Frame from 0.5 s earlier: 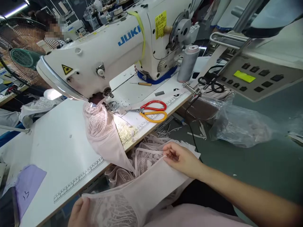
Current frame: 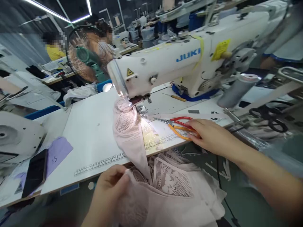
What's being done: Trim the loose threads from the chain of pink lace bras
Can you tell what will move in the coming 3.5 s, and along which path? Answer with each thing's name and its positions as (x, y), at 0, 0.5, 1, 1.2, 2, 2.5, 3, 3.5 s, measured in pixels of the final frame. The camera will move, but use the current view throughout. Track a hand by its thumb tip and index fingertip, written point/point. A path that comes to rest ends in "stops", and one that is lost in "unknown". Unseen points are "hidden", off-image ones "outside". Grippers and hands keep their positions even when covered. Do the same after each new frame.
red and yellow handled scissors: (176, 125) (181, 170) (166, 169) (164, 170) (171, 183) (176, 190) (177, 183) (165, 199)
pink lace bra: (151, 205) (146, 215) (152, 219) (152, 220) (145, 221) (142, 221) (140, 220) (135, 223)
left hand: (130, 174)/(126, 176) (152, 184)/(150, 184) (157, 191)/(153, 191) (156, 189)/(152, 194) (150, 185)/(144, 187) (152, 187)/(145, 185) (148, 187)/(142, 187) (130, 189)/(127, 190)
right hand: (190, 134)/(184, 129) (175, 182)/(174, 177) (152, 190)/(161, 184) (149, 189)/(160, 185) unknown

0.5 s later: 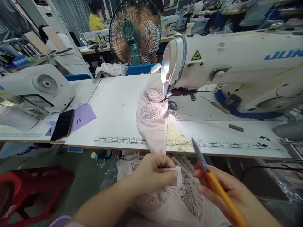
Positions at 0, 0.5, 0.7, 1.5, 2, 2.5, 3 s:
red and yellow handled scissors: (209, 177) (196, 169) (194, 168) (194, 184) (194, 192) (195, 186) (181, 194)
pink lace bra: (163, 199) (168, 205) (167, 206) (160, 203) (160, 202) (158, 201) (149, 200)
left hand: (177, 176)/(172, 175) (181, 184)/(174, 182) (179, 182)/(172, 184) (174, 176)/(165, 175) (179, 179)/(167, 174) (176, 177)/(163, 174) (156, 171)/(147, 170)
right hand: (198, 185)/(195, 179) (174, 181)/(182, 179) (172, 179)/(182, 181) unknown

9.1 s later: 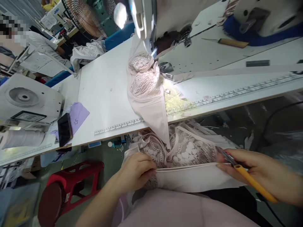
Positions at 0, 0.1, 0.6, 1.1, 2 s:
red and yellow handled scissors: (239, 168) (238, 166) (238, 158) (227, 158) (229, 161)
pink lace bra: (175, 177) (174, 175) (175, 167) (206, 172) (208, 175)
left hand: (155, 170)/(157, 172) (153, 167)/(155, 171) (150, 153)/(152, 159) (198, 158)/(203, 155) (219, 159)/(197, 162)
right hand: (215, 160)/(227, 169) (213, 160)/(226, 168) (216, 153)/(227, 156) (217, 157)/(228, 159) (226, 178)/(232, 164)

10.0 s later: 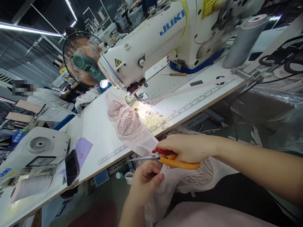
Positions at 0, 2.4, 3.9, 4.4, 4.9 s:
red and yellow handled scissors: (163, 158) (180, 175) hidden hidden (173, 178)
pink lace bra: (170, 186) (158, 190) (175, 184) (178, 183) (171, 201)
left hand: (165, 174)/(161, 179) (152, 168)/(155, 173) (155, 184)/(159, 179) (159, 185)/(164, 185) (159, 189)/(162, 188)
right hand: (168, 164)/(174, 156) (177, 184)/(192, 189) unknown

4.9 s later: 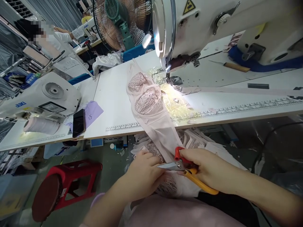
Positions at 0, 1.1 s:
red and yellow handled scissors: (186, 169) (226, 163)
left hand: (165, 172)/(167, 172) (172, 160)/(169, 141)
right hand: (183, 168)/(192, 170) (202, 168)/(204, 164)

